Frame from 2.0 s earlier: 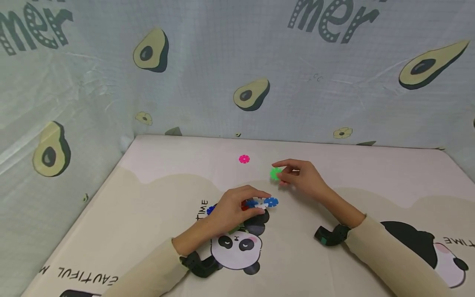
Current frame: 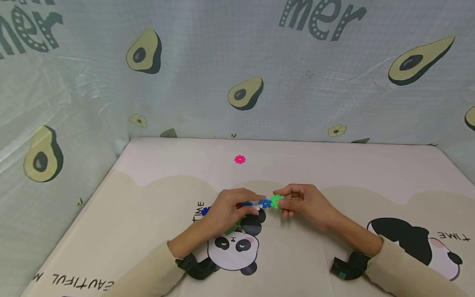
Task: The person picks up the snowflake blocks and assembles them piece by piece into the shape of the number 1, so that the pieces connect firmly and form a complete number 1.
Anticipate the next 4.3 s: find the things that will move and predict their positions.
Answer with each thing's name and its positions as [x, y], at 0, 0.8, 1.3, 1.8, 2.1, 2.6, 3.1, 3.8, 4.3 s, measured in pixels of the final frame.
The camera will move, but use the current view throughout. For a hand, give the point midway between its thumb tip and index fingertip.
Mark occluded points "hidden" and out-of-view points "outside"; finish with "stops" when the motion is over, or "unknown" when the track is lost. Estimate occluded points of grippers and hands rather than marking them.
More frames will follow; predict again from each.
right hand: [273, 199] [272, 201] [271, 201] [270, 201] [269, 200] [270, 202] [272, 177] [256, 162] [241, 162]

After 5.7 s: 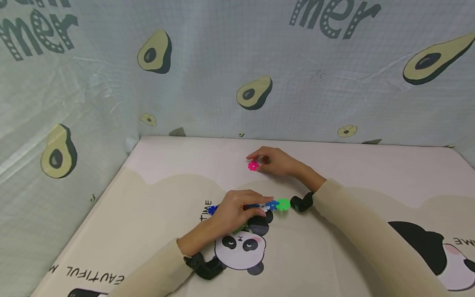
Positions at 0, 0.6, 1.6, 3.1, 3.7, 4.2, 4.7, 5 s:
pink snowflake block: [253, 166] [257, 166] [279, 175] [295, 202] stops
left hand: [266, 207] [266, 206] [267, 205] [267, 205] [267, 205] [267, 204] [259, 197] [232, 195]
right hand: [249, 165] [252, 166] [276, 174] [294, 201] [292, 202] [290, 204] [292, 201] [293, 200]

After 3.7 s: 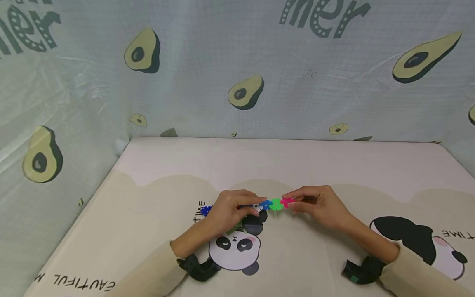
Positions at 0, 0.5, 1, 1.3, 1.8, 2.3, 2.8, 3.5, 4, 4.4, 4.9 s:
green snowflake block: [276, 205] [275, 205] [278, 202] [278, 202] [279, 201] [285, 180] [284, 161] [279, 158] [272, 160] [268, 161] [268, 162]
pink snowflake block: [287, 202] [287, 203] [288, 200] [288, 200] [289, 198] [294, 176] [290, 156] [283, 151] [274, 153] [270, 153] [268, 154]
multicolored snowflake block chain: [240, 207] [241, 207] [247, 205] [240, 207] [241, 208] [249, 193] [253, 179] [257, 181] [260, 185] [262, 188] [264, 189]
left hand: [260, 205] [260, 205] [252, 197] [224, 196] [216, 206] [221, 195] [229, 192] [239, 199] [249, 206] [255, 208] [262, 213]
right hand: [285, 202] [283, 204] [285, 200] [285, 199] [286, 198] [291, 174] [285, 154] [277, 150] [270, 151] [266, 152] [266, 153]

